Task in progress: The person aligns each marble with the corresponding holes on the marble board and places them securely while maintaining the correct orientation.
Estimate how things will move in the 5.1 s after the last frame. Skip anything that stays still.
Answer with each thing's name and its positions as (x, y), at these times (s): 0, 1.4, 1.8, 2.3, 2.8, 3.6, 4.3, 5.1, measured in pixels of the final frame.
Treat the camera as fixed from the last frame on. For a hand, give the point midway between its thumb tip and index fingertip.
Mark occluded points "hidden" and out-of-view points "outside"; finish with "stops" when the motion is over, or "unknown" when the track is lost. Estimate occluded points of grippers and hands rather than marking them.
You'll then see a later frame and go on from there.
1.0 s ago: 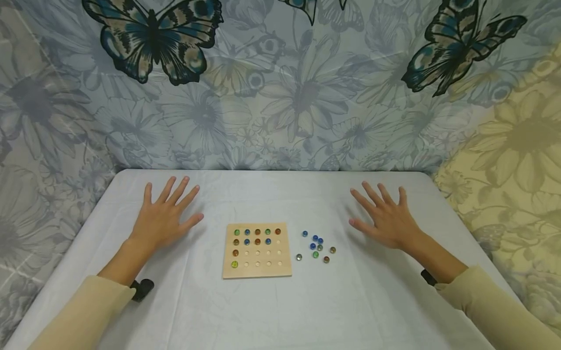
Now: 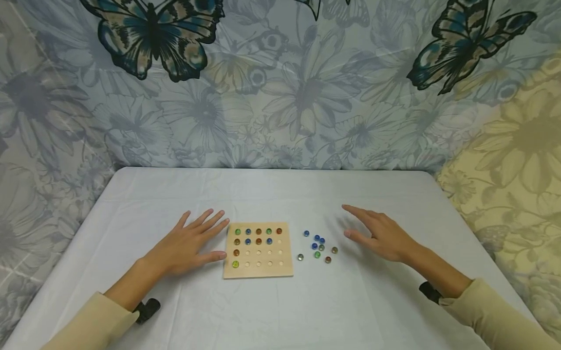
yellow-amber glass marble: (334, 250) (334, 250) (334, 250) (332, 250) (326, 242) (298, 247) (285, 259) (281, 262)
left hand: (233, 236) (239, 250) unknown
right hand: (353, 220) (340, 247) (340, 249) (338, 249) (331, 240) (304, 248) (289, 258) (290, 257)

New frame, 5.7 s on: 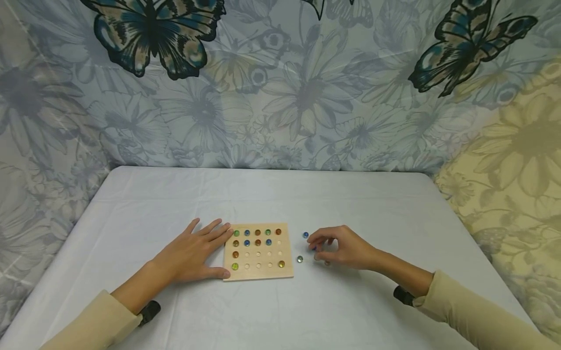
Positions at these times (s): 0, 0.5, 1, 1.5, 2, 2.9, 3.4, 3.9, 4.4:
brown glass marble: (327, 262) (327, 262) (327, 261) (326, 260) (323, 252) (302, 248) (289, 249) (282, 250) (280, 252)
right hand: (319, 253) (330, 258) (332, 261) (332, 261) (328, 253) (307, 251) (295, 251) (286, 252) (285, 252)

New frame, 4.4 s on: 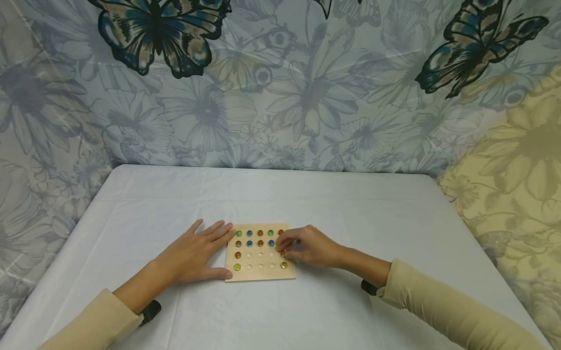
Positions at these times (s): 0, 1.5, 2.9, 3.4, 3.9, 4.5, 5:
blue glass marble: hidden (325, 244) (323, 237) (310, 236) (294, 237) (283, 240) (282, 242)
right hand: (288, 254) (332, 241) (329, 237) (317, 236) (299, 237) (289, 241) (288, 242)

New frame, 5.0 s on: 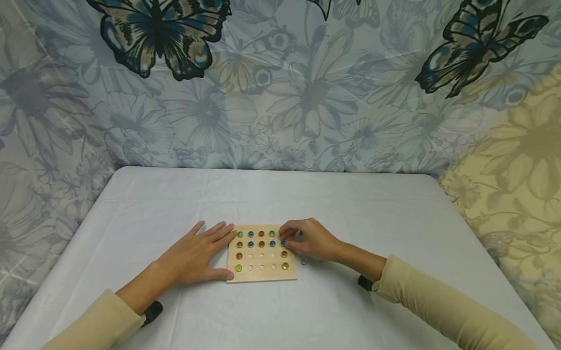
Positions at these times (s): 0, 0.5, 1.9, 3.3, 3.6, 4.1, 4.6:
blue glass marble: hidden hidden (321, 240) (293, 242) (286, 245) (275, 251) (272, 253)
right hand: (289, 242) (311, 232) (325, 241) (298, 243) (290, 245) (278, 252) (276, 253)

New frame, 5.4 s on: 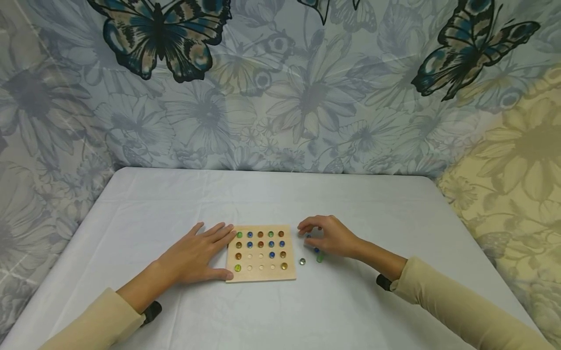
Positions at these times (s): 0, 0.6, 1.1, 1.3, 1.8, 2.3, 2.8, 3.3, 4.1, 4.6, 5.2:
light blue glass marble: (309, 236) (308, 236) (305, 236) (299, 237) (286, 244) (277, 254) (272, 264) stops
right hand: (308, 238) (310, 237) (307, 237) (303, 238) (289, 245) (280, 257) (274, 265) (275, 263) (314, 244) (327, 248) (328, 250)

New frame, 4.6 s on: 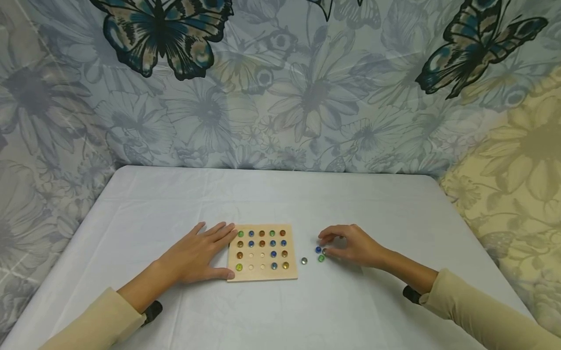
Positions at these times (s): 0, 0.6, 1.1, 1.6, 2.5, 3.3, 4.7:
smoky clear glass marble: (324, 251) (324, 250) (321, 244) (304, 245) (271, 255) (263, 266) (262, 267)
right hand: (329, 248) (330, 249) (326, 244) (308, 244) (274, 254) (266, 262) (314, 243)

